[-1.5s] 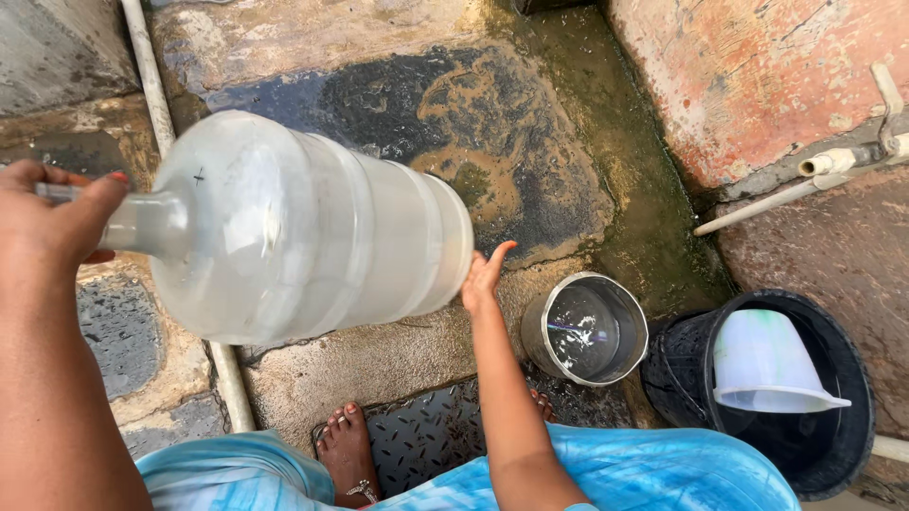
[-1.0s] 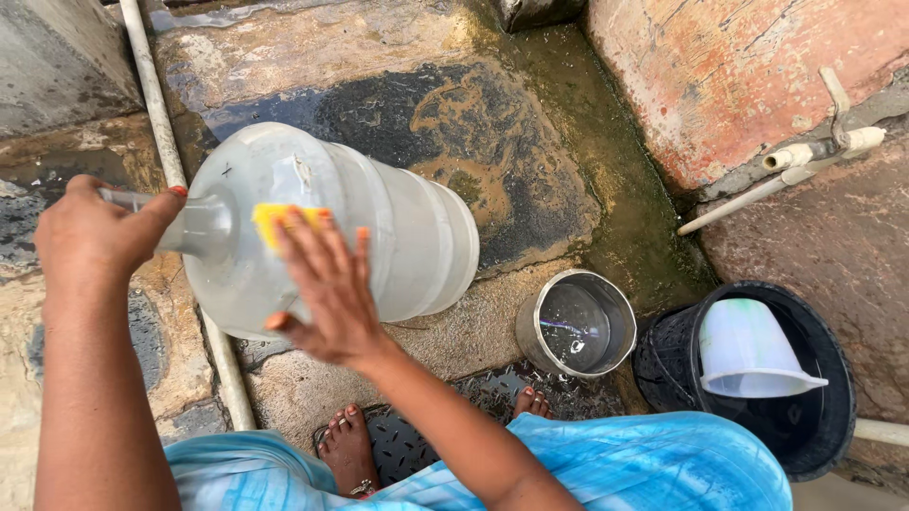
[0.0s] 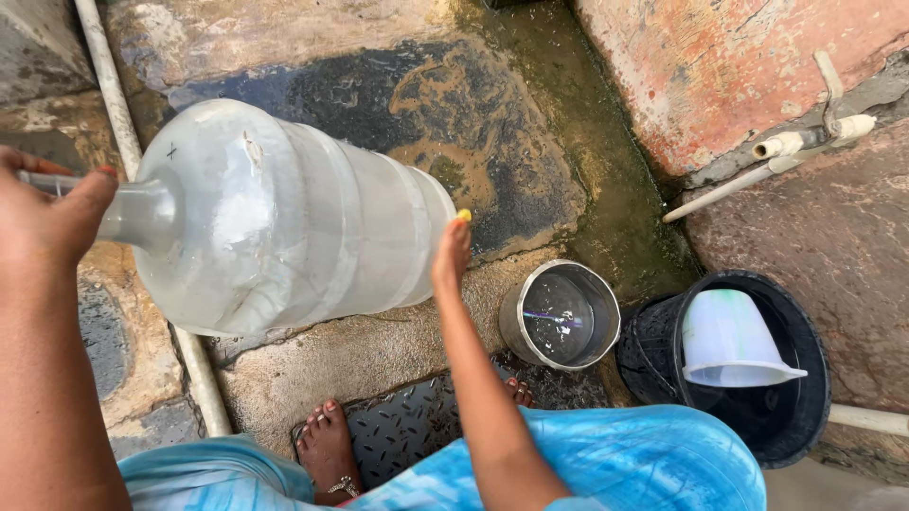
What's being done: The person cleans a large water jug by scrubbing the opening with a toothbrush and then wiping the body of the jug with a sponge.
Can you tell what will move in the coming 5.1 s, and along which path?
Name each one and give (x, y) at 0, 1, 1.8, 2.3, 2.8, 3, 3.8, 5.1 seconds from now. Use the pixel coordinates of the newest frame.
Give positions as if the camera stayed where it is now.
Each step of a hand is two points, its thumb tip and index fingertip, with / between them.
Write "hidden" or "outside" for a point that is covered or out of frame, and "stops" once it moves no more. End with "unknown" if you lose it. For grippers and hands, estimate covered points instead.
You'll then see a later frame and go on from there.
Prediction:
large clear plastic water jug: (288, 221) (284, 197) (295, 188) (292, 207) (301, 200) (303, 200) (306, 189) (289, 198)
yellow sponge: (463, 217) (364, 230) (325, 165) (295, 111) (297, 266) (361, 270) (457, 222) (458, 239)
left hand: (109, 171)/(55, 170) (92, 161)/(21, 159) (155, 158)/(114, 151) (198, 159)/(143, 141) (193, 152)/(137, 142) (196, 154)/(139, 138) (162, 156)/(119, 152) (83, 173)/(58, 177)
right hand: (452, 216)/(459, 205) (337, 294)/(371, 228) (280, 272)/(332, 174) (262, 177)/(291, 106) (278, 354)/(269, 286) (333, 337)/(323, 289) (443, 228)/(457, 210) (506, 208)/(450, 214)

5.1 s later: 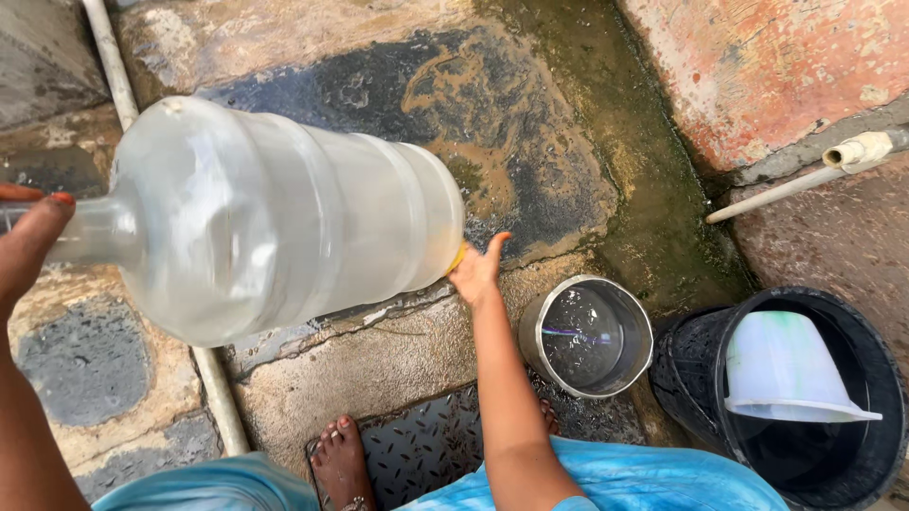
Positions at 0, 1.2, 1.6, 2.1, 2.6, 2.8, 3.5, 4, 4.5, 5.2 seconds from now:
large clear plastic water jug: (280, 221) (283, 231) (277, 223) (264, 244) (255, 265) (266, 259) (276, 214) (296, 230) (307, 250) (300, 245)
yellow sponge: (457, 258) (285, 262) (333, 285) (254, 310) (234, 252) (258, 319) (301, 272) (307, 254) (313, 234) (273, 278)
left hand: (65, 211)/(44, 215) (109, 205)/(46, 200) (129, 190)/(72, 183) (137, 201)/(70, 191) (131, 219)/(63, 208) (140, 227)/(68, 209) (113, 201)/(85, 194) (99, 199)/(74, 197) (101, 192)/(41, 213) (145, 209)/(85, 204)
right hand: (507, 227)/(451, 230) (258, 356)/(280, 245) (276, 354)/(323, 270) (209, 414)/(231, 309) (178, 345)/(187, 259) (211, 411)/(237, 315) (294, 367)/(308, 274) (525, 251)/(476, 234) (313, 320)/(322, 223) (266, 403)/(279, 275)

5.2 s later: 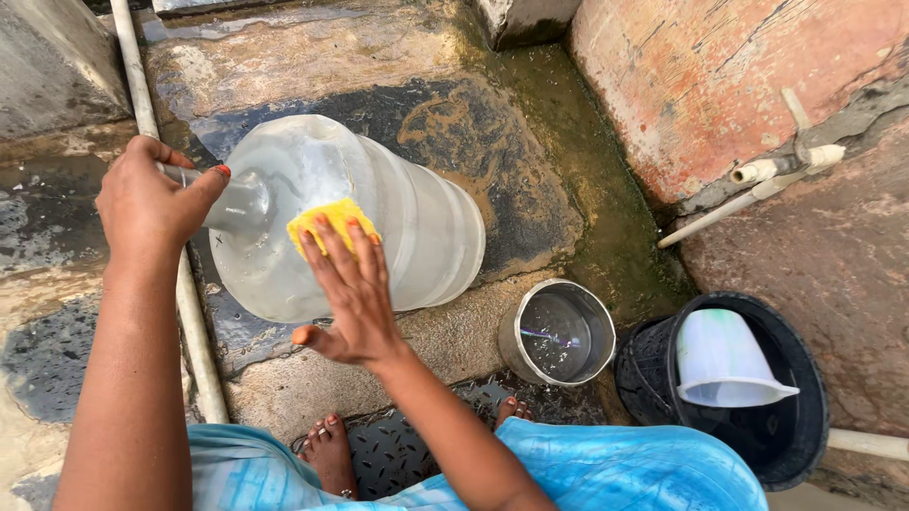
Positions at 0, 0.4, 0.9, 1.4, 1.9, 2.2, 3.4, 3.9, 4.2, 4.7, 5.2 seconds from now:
large clear plastic water jug: (338, 220) (345, 215) (340, 238) (335, 235) (344, 223) (338, 217) (315, 221) (317, 215) (325, 227) (353, 206) (346, 208)
yellow sponge: (331, 227) (446, 209) (338, 151) (305, 246) (344, 276) (383, 250) (445, 195) (473, 215) (487, 224) (461, 205) (354, 254)
left hand: (225, 179)/(179, 172) (223, 167)/(183, 166) (236, 174)/(204, 173) (236, 176)/(204, 172) (234, 169)/(204, 165) (210, 167)/(183, 166) (140, 187)/(128, 190) (150, 180)/(129, 182) (168, 190)/(126, 194) (243, 193)/(183, 165) (258, 187)/(199, 165)
right hand: (321, 321)/(331, 230) (440, 255)/(446, 211) (314, 203)/(323, 153) (275, 353)/(281, 270) (341, 345)/(330, 303) (347, 331)/(366, 268) (430, 225)/(442, 197) (504, 241)/(467, 235) (514, 226)/(483, 218) (445, 232)/(457, 202) (320, 339)/(327, 264)

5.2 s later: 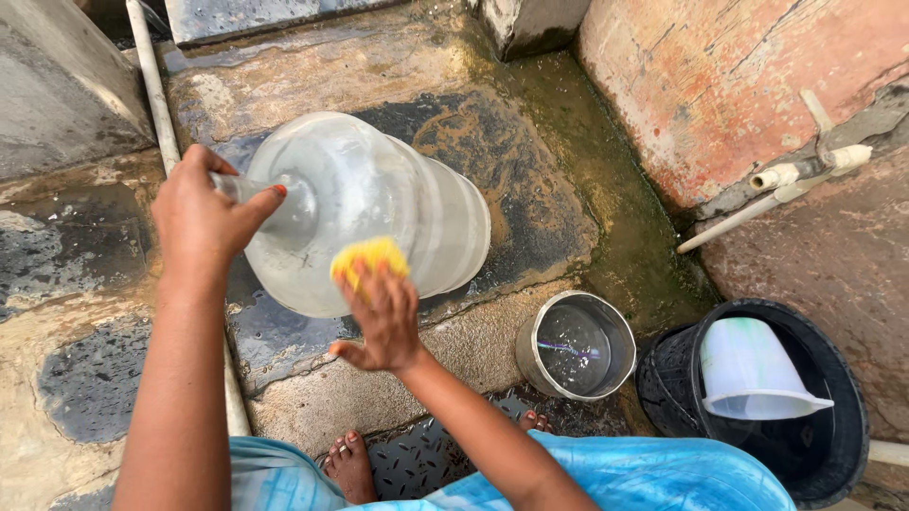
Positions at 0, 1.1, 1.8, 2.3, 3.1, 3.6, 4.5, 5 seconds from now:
large clear plastic water jug: (361, 217) (370, 247) (356, 220) (346, 220) (352, 232) (347, 226) (377, 273) (344, 262)
yellow sponge: (368, 261) (355, 272) (411, 244) (448, 216) (351, 203) (368, 157) (513, 252) (467, 301)
left hand: (278, 199)/(224, 181) (291, 225)/(243, 205) (250, 216)/(206, 205) (216, 217)/(181, 209) (222, 232)/(193, 218) (214, 216)/(186, 209) (238, 215)/(217, 230) (452, 228)/(444, 201)
right hand: (336, 343)/(343, 271) (303, 364)/(342, 275) (390, 301)/(420, 245) (425, 249)/(449, 222) (367, 272)/(369, 210) (357, 224)/(367, 170) (486, 245)/(510, 244) (432, 328)/(461, 296)

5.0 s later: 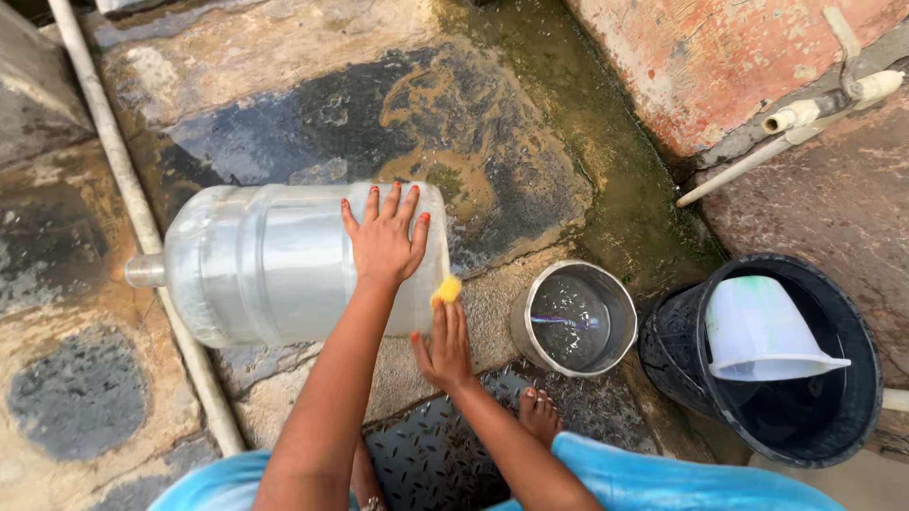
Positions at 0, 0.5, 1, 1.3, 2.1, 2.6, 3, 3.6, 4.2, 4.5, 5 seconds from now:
large clear plastic water jug: (304, 264) (302, 246) (290, 231) (291, 233) (292, 224) (291, 249) (288, 243) (293, 239) (321, 250) (343, 255) (347, 253)
yellow sponge: (446, 291) (443, 224) (443, 226) (443, 220) (442, 276) (439, 270) (444, 255) (437, 256) (424, 175) (449, 181) (329, 243)
left hand: (422, 215)/(411, 184) (411, 200)/(407, 170) (406, 169)/(404, 152) (406, 168)/(405, 155) (409, 168)/(409, 156) (406, 177)/(403, 160) (408, 179)/(405, 160) (409, 168)/(400, 167) (232, 227)/(181, 215) (262, 254)/(217, 241) (234, 257)/(222, 242)
right hand: (412, 324)/(440, 286) (465, 216)/(436, 221) (465, 227)/(431, 221) (468, 232)/(430, 225) (466, 264)/(435, 261) (409, 303)/(433, 258) (440, 268)/(435, 249) (437, 256)/(435, 250) (409, 202)/(414, 183) (425, 195)/(443, 166) (313, 313)/(329, 255)

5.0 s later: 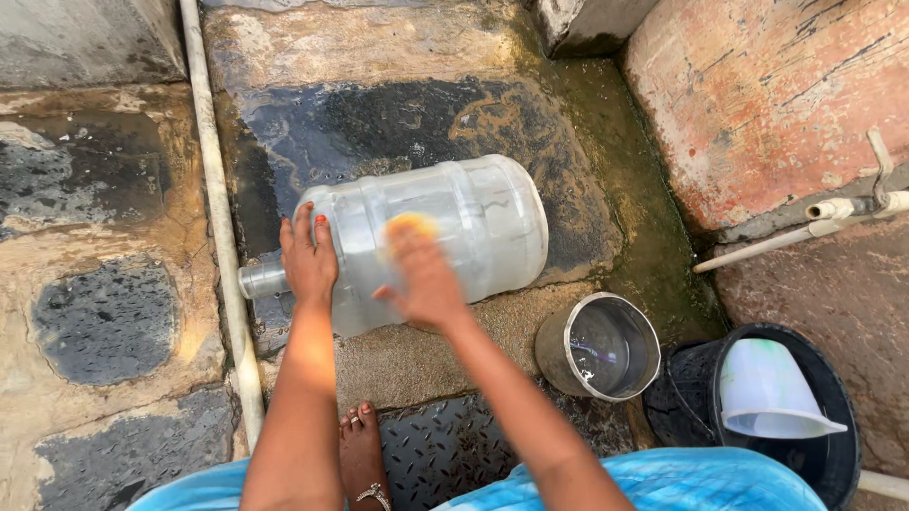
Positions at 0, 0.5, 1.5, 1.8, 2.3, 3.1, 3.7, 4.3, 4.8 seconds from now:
large clear plastic water jug: (418, 243) (426, 243) (418, 233) (429, 251) (432, 255) (431, 250) (435, 242) (426, 249) (431, 250)
yellow sponge: (409, 230) (361, 213) (548, 241) (557, 229) (363, 220) (436, 213) (411, 250) (553, 240) (377, 233)
left hand: (321, 223)/(308, 207) (333, 226)/(324, 208) (305, 226)/(281, 214) (344, 233)/(303, 220) (349, 232)/(313, 217) (339, 220)/(315, 209) (338, 208)/(315, 197) (341, 236)/(299, 230) (354, 234)/(301, 224)
right hand: (383, 289)/(403, 241) (350, 255)/(361, 214) (529, 238)/(543, 226) (531, 221)/(554, 232) (366, 241)/(371, 221) (409, 237)/(437, 201) (393, 299)/(415, 243) (536, 226)/(547, 242) (354, 283)/(375, 227)

